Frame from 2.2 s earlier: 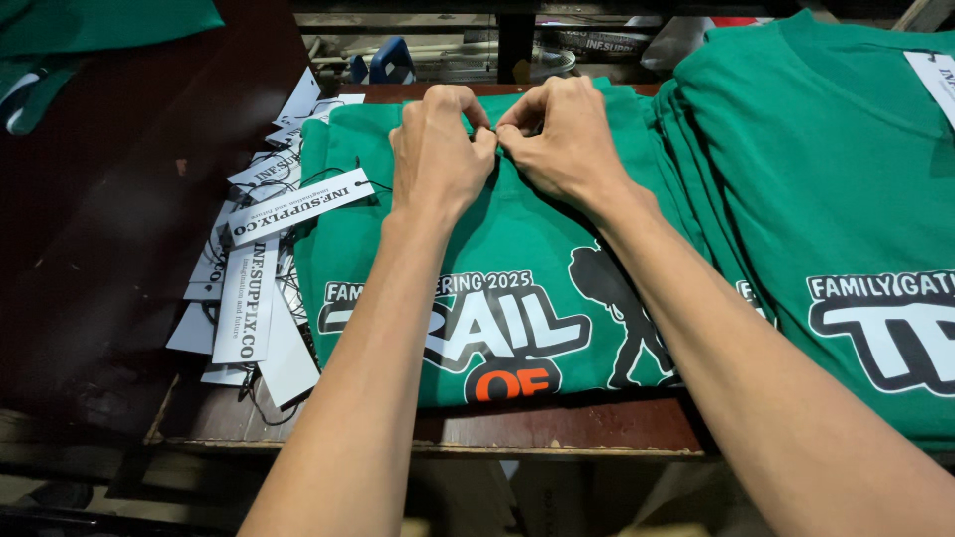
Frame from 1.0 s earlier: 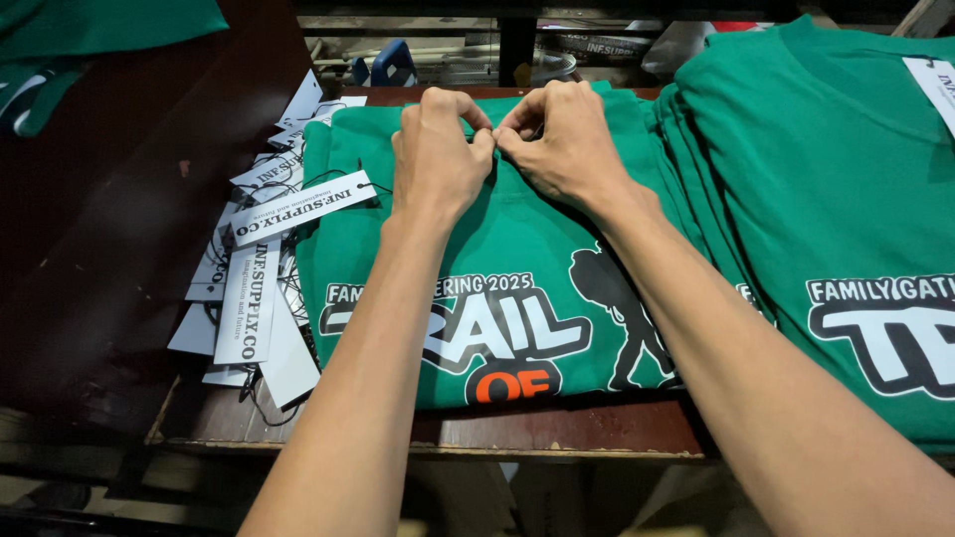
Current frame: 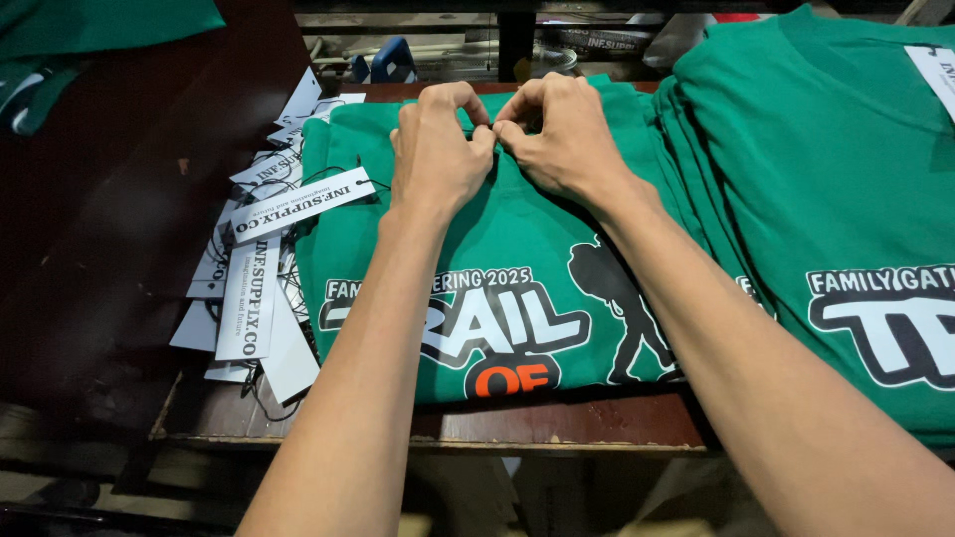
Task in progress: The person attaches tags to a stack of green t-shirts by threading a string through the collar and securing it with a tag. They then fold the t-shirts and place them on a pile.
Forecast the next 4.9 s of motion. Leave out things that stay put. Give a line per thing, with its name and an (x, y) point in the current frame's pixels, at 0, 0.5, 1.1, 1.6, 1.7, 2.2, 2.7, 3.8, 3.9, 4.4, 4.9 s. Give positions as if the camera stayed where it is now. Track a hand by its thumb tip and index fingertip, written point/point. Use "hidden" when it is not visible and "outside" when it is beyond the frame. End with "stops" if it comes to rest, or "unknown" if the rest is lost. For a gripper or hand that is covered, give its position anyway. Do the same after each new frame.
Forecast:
white hang tag with black string: (301, 203) (301, 203) (301, 203) (301, 203) (301, 203) (301, 203) (301, 203) (356, 188) (359, 185) (361, 187) (384, 177)
left hand: (481, 129)/(483, 133) (481, 127)/(483, 131) (470, 152)/(475, 145) (502, 159)/(489, 164) (502, 161)/(491, 166) (517, 171)/(492, 172) (535, 178)/(497, 170) (526, 188)/(490, 150) (528, 184)/(493, 146) (536, 175)/(492, 138) (524, 192)/(493, 158)
right hand: (503, 126)/(500, 132) (502, 117)/(500, 132) (508, 130)/(508, 139) (503, 129)/(513, 143) (507, 126)/(517, 139) (519, 134)/(527, 147) (528, 124)/(535, 139) (595, 130)/(603, 140) (597, 130)/(603, 141) (592, 146)/(604, 156) (634, 110)/(644, 117)

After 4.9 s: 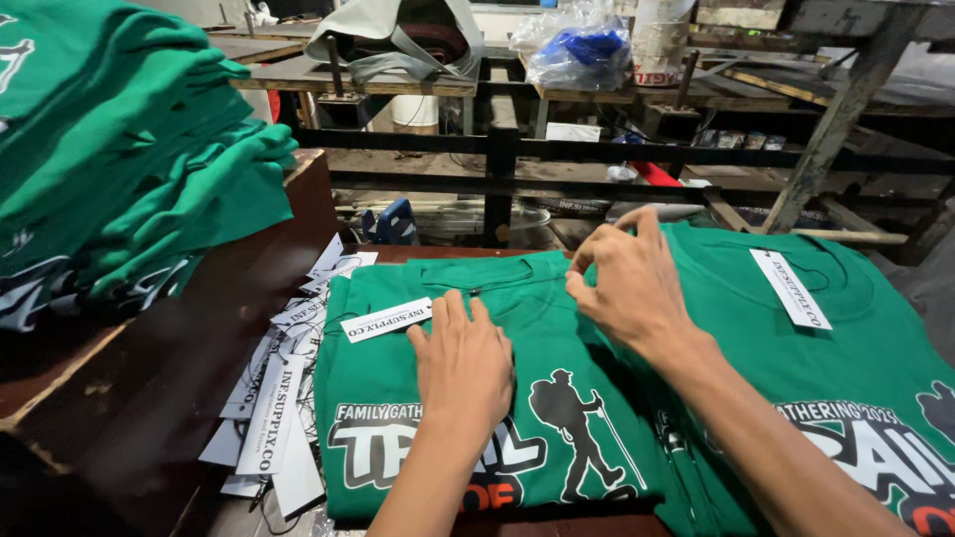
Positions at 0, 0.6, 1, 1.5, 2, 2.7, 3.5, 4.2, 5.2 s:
folded green printed t-shirt: (477, 379) (477, 379) (477, 379) (477, 379) (476, 376) (473, 373) (528, 371) (498, 360) (835, 300)
white hang tag with black string: (389, 319) (431, 299) (437, 305) (437, 305) (438, 306) (437, 305) (487, 296) (456, 290) (721, 208)
left hand: (497, 335)/(474, 308) (468, 352)/(457, 328) (408, 366)/(379, 349) (330, 323)/(337, 294) (377, 362)/(364, 327) (365, 371)/(333, 363) (436, 359)/(409, 359) (411, 329)/(385, 327) (657, 215)/(629, 211)
right hand: (575, 280)/(583, 285) (619, 282)/(630, 293) (607, 303)/(610, 312) (610, 348)/(605, 333) (572, 351)/(579, 341) (561, 317)/(573, 330) (619, 288)/(630, 294) (589, 293)/(602, 308) (951, 221)/(921, 205)

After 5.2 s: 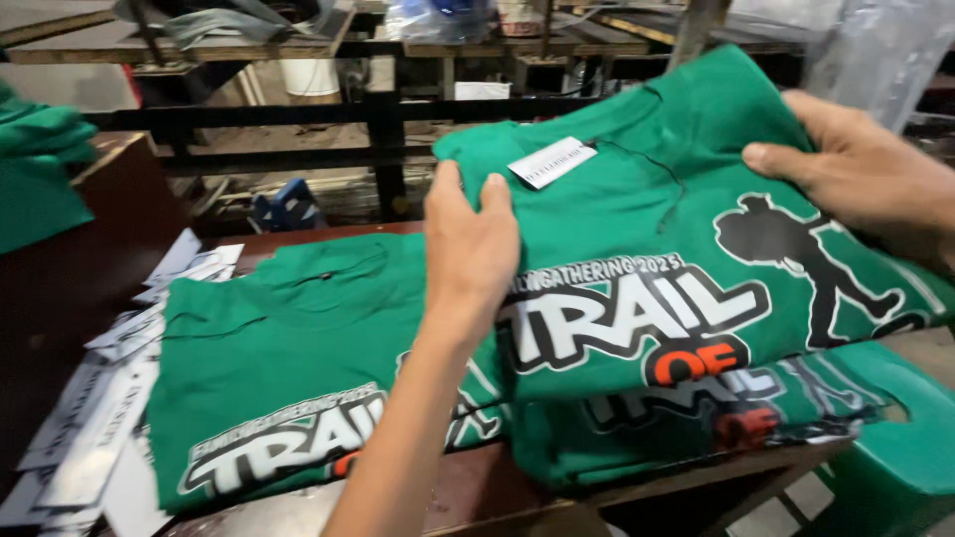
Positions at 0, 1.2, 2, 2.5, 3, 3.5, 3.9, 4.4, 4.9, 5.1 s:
folded green printed t-shirt: (664, 239) (667, 308) (653, 299) (652, 299) (664, 299) (664, 305) (655, 297) (665, 305) stops
white hang tag with black string: (552, 161) (605, 213) (593, 213) (596, 206) (609, 210) (609, 210) (605, 204) (614, 216) stops
left hand: (491, 175)/(474, 173) (541, 206)/(511, 237) (513, 173)/(497, 180) (522, 180)/(500, 179) (592, 237)/(535, 195) (607, 252)/(549, 196) (602, 211)/(563, 205) (666, 297)/(579, 229) (664, 317)/(559, 251) (676, 326)/(560, 271)
right hand: (748, 153)/(726, 140) (738, 194)/(725, 216) (719, 166)/(722, 170) (714, 175)/(717, 181) (706, 190)/(695, 174) (690, 194)/(671, 176) (684, 182)/(670, 178) (705, 224)/(688, 192) (715, 285)/(706, 231) (711, 284)/(702, 229)

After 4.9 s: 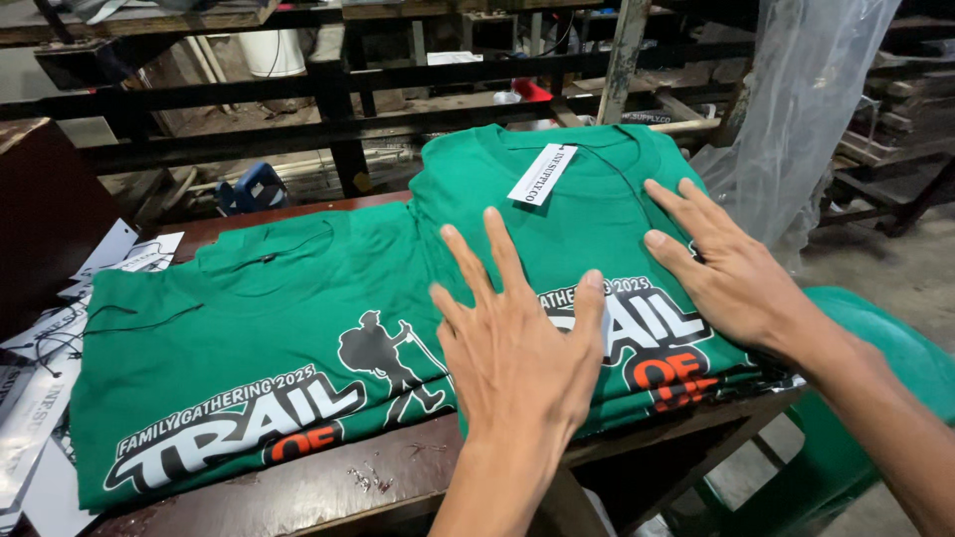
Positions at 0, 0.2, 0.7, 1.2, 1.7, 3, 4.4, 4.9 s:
white hang tag with black string: (542, 173) (542, 173) (542, 173) (542, 173) (567, 157) hidden (530, 162) (553, 155)
left hand: (592, 274)/(484, 212) (601, 282)/(486, 233) (617, 292)/(506, 233) (556, 234)/(529, 236) (611, 205)/(589, 206) (582, 206)/(581, 153) (451, 147)/(456, 147) (520, 188)/(528, 163)
right hand: (651, 238)/(646, 183) (647, 237)/(641, 181) (668, 233)/(674, 192) (659, 247)/(670, 263) (697, 239)/(709, 243) (593, 84)/(599, 105) (625, 114)/(631, 117) (622, 141)/(624, 145)

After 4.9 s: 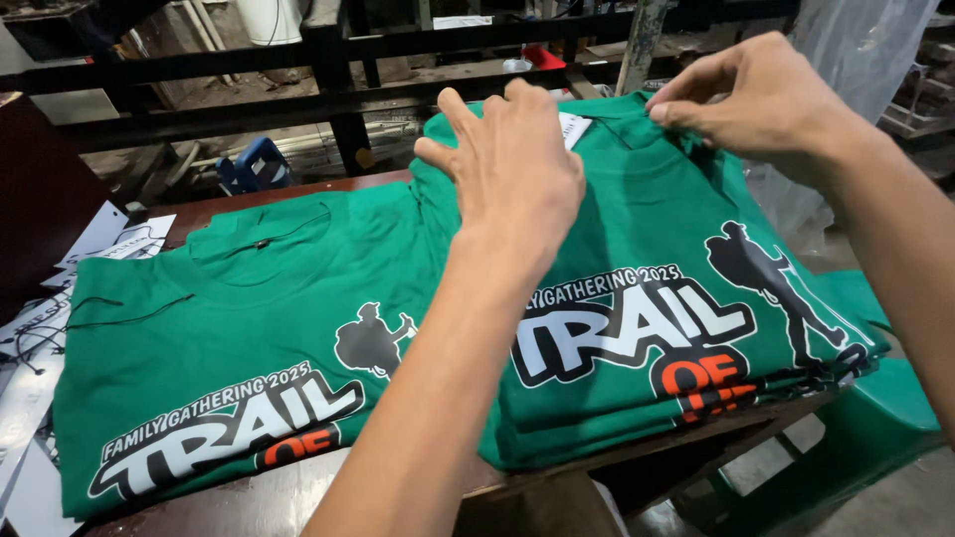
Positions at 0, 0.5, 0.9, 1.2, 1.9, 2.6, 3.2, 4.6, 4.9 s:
white hang tag with black string: (570, 130) (581, 114) (616, 152) stops
left hand: (532, 168)/(542, 139) (612, 158)/(592, 162) (625, 145)/(583, 137) (447, 119)/(408, 136) (524, 155)/(482, 120) (610, 233)/(502, 171) (538, 187)/(463, 151) (588, 439)/(561, 401) (593, 417)/(576, 430)
right hand: (649, 113)/(651, 117) (611, 127)/(625, 145) (687, 106)/(683, 113) (692, 107)/(695, 105) (646, 120)/(650, 106) (646, 127)/(669, 108) (680, 120)/(694, 102) (792, 281)/(812, 304) (834, 260)/(842, 259)

